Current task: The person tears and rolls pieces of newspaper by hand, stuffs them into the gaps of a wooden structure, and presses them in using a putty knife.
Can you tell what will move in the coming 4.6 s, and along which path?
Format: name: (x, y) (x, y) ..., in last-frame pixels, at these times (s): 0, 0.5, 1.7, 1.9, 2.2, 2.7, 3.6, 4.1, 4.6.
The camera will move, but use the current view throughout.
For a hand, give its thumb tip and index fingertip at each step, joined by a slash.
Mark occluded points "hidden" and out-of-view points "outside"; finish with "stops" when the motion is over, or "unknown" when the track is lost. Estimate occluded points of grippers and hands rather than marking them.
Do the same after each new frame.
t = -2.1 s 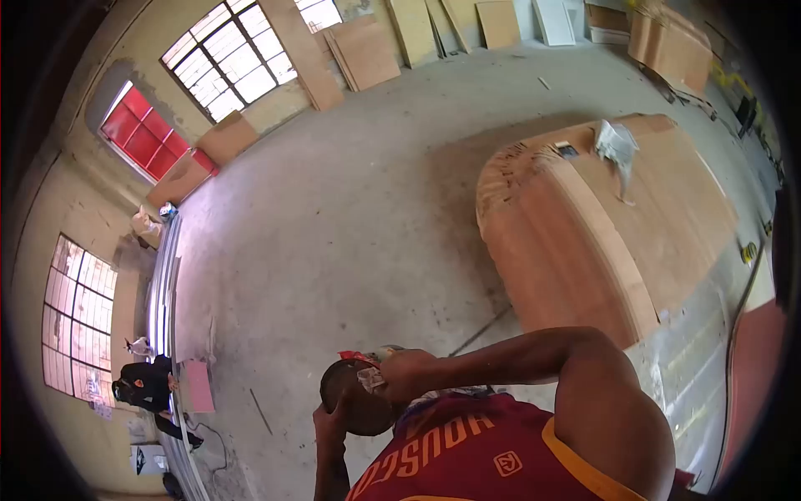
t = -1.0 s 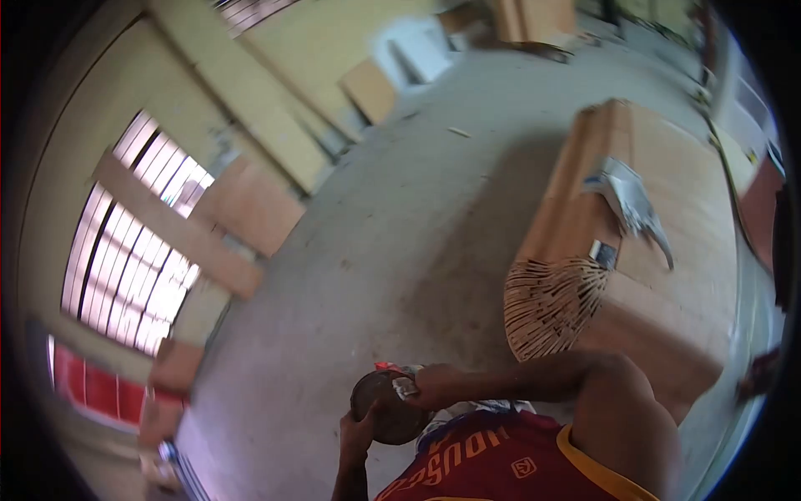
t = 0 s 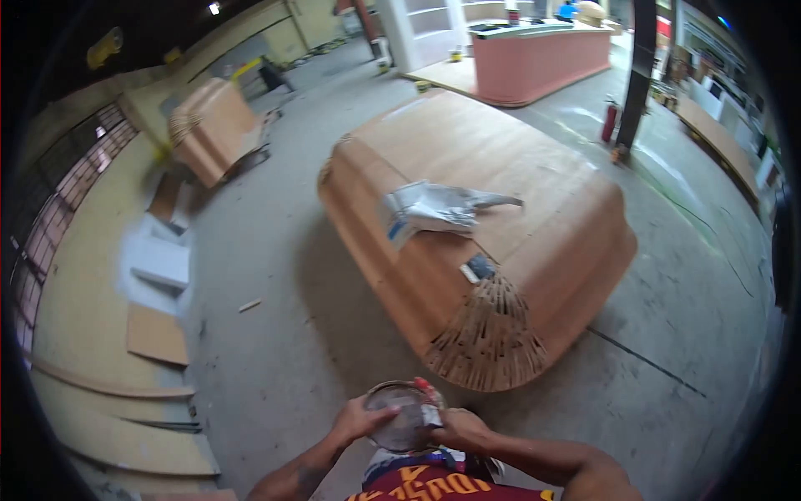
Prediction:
round tin can: (402, 416) (436, 377) (383, 405) (391, 401) (404, 397) (403, 381) hidden hidden hidden
crumpled strip of newspaper: (432, 416) (458, 398) (388, 415) (401, 408) (422, 396) (434, 382) (432, 380) (433, 387) (443, 382)
left hand: (396, 409)/(388, 398) (437, 370)/(431, 354) (379, 399)/(376, 392) (379, 392)/(382, 389) (396, 390)/(399, 390) (414, 387)/(424, 384) (414, 380)/(410, 382) (422, 386)/(419, 385) (427, 378)/(424, 385)
right hand: (427, 433)/(437, 428) (440, 396)/(457, 396) (382, 415)/(386, 419) (400, 411)/(402, 416) (420, 401)/(424, 403) (436, 367)/(441, 366) (468, 378)/(452, 382) (479, 393)/(460, 396) (450, 389)/(468, 386)

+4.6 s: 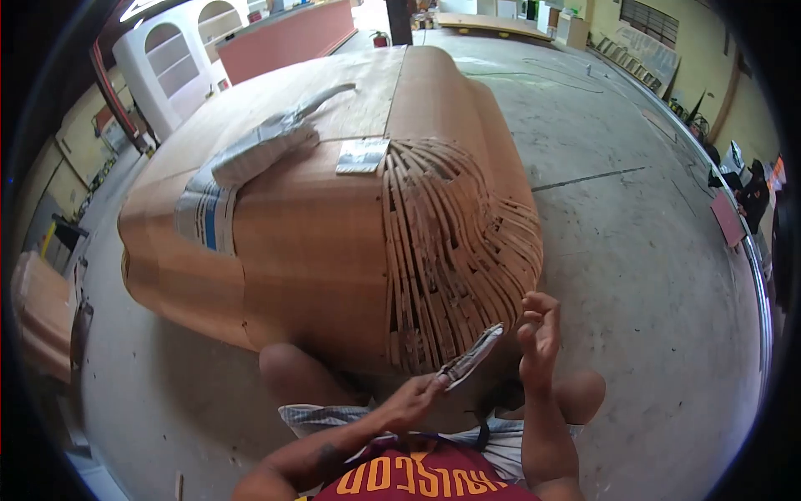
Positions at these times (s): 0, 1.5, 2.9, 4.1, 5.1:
crumpled strip of newspaper: (471, 358) (396, 400) (416, 385) (421, 403) (418, 391)
left hand: (445, 378)/(448, 392) (389, 408)/(387, 394) (392, 406)/(380, 413) (415, 412)/(401, 406) (401, 400)/(391, 390)
right hand: (525, 327)/(530, 300) (401, 400)/(408, 423) (442, 392)/(435, 369) (436, 417)/(431, 391) (437, 403)/(435, 384)

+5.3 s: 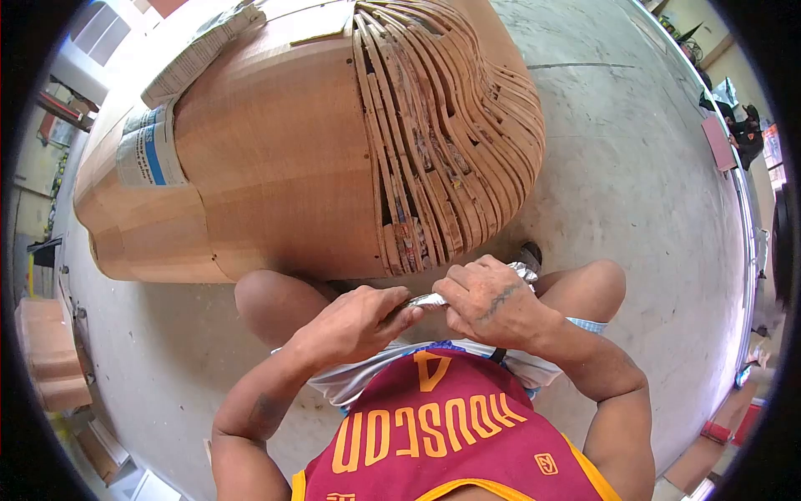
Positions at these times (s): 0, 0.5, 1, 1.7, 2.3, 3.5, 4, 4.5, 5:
crumpled strip of newspaper: (432, 301) (427, 306) (433, 321) (439, 341) (407, 330) (485, 275) (440, 289) (428, 298) (448, 270)
left hand: (417, 320)/(398, 317) (423, 318)/(408, 304) (418, 331)/(414, 321) (422, 347)/(417, 345) (392, 310)/(393, 335) (420, 287)/(403, 274) (444, 303)/(439, 296) (440, 302)/(434, 293) (435, 310)/(443, 317)
right hand: (451, 307)/(443, 289) (439, 313)/(441, 297) (441, 331)/(449, 319) (437, 345)/(435, 332) (423, 334)/(432, 327) (488, 233)/(478, 234) (485, 205)/(463, 224) (455, 202)/(453, 239) (442, 286)/(431, 266)

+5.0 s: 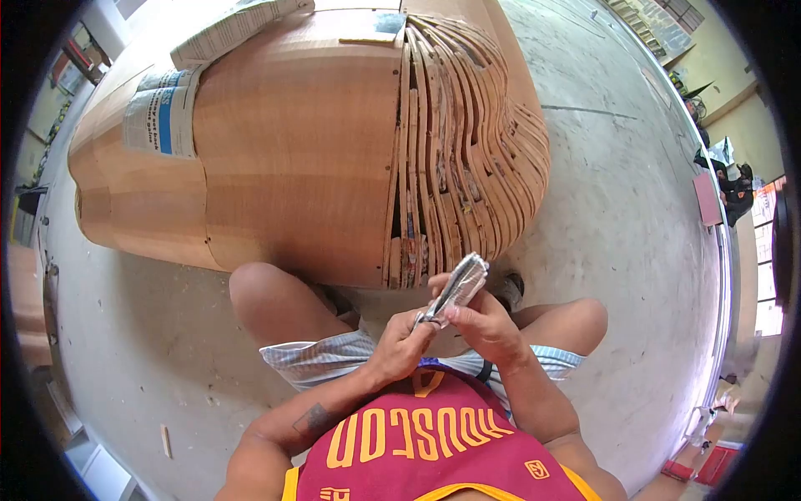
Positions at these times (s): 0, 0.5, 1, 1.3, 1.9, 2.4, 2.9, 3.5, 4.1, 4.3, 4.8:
crumpled strip of newspaper: (456, 289) (500, 297) (485, 325) (469, 320) (464, 314) (424, 342) (429, 344) (437, 342) (421, 257) (397, 212) (396, 203)
left hand: (437, 326)/(444, 334) (485, 329)/(481, 310) (468, 341)/(472, 354) (457, 334)/(455, 321) (458, 320)/(456, 308) (427, 350)/(415, 346) (428, 341)/(414, 359) (429, 352)/(414, 352) (416, 281)/(412, 267) (386, 230)/(380, 232) (401, 234)/(388, 230)
right hand: (451, 304)/(441, 284) (490, 295)/(488, 284) (500, 319)/(499, 306) (485, 306)/(491, 304) (478, 322)/(474, 297) (447, 351)/(432, 334) (443, 354)/(441, 334) (449, 349)/(450, 348) (427, 234)/(432, 245) (400, 188)/(417, 194) (396, 184)/(411, 182)

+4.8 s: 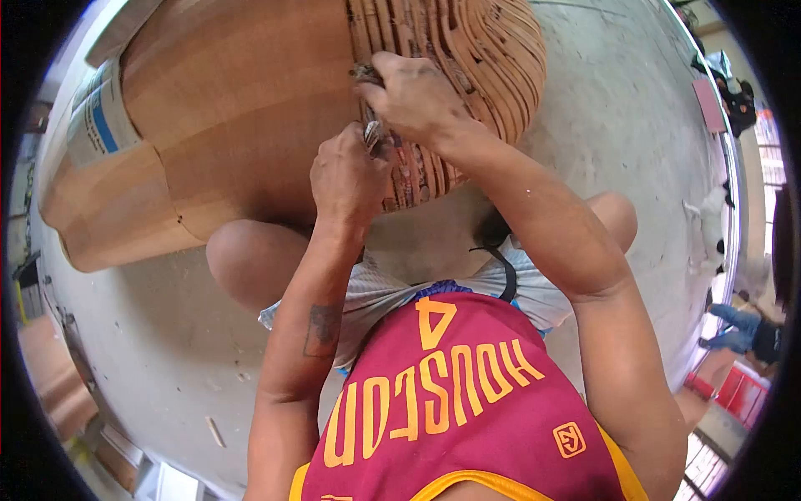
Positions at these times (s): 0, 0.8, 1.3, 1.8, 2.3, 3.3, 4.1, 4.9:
crumpled strip of newspaper: (369, 110) (362, 110) (367, 99) (349, 122) (365, 107) (361, 127) (371, 105) (365, 118)
left hand: (383, 146)/(367, 145) (380, 150)/(369, 129) (377, 140)/(364, 140) (358, 134)/(364, 150) (368, 139)/(341, 88) (351, 138)/(362, 141) (368, 136)/(360, 109) (330, 139)/(326, 131)
right hand: (363, 87)/(382, 82) (364, 87)/(378, 81) (371, 73)/(384, 75) (350, 94)/(362, 92) (387, 58)/(388, 73) (354, 104)/(367, 108) (361, 110)/(364, 116) (379, 122)/(380, 109)

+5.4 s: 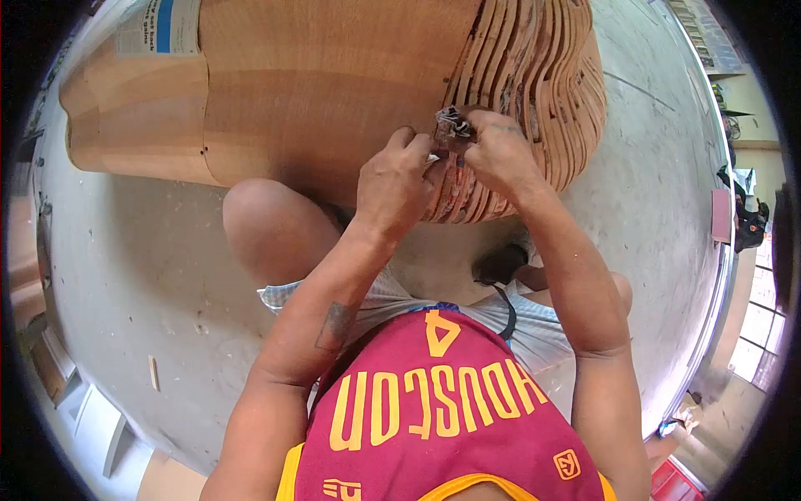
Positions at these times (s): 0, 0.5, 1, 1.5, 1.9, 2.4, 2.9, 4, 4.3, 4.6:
crumpled strip of newspaper: (449, 130) (447, 125) (447, 118) (452, 110) (444, 108) (443, 100) (444, 110) stops
wide putty knife with wooden grip: hidden hidden hidden outside outside outside (500, 112) (465, 115) (467, 120) (481, 110)
left hand: (438, 165)/(433, 147) (434, 148)/(435, 140) (442, 147)/(436, 133) (450, 117)/(437, 115) (451, 117)/(437, 109) (450, 109)/(436, 102) (446, 112)/(433, 104) (438, 105)/(425, 100) stops
right hand: (467, 142)/(460, 127) (458, 143)/(454, 128) (457, 130)/(470, 120) outside outside outside (511, 114)/(515, 95) (484, 112)/(492, 93) (480, 110)/(492, 90) (498, 103)/(504, 91)

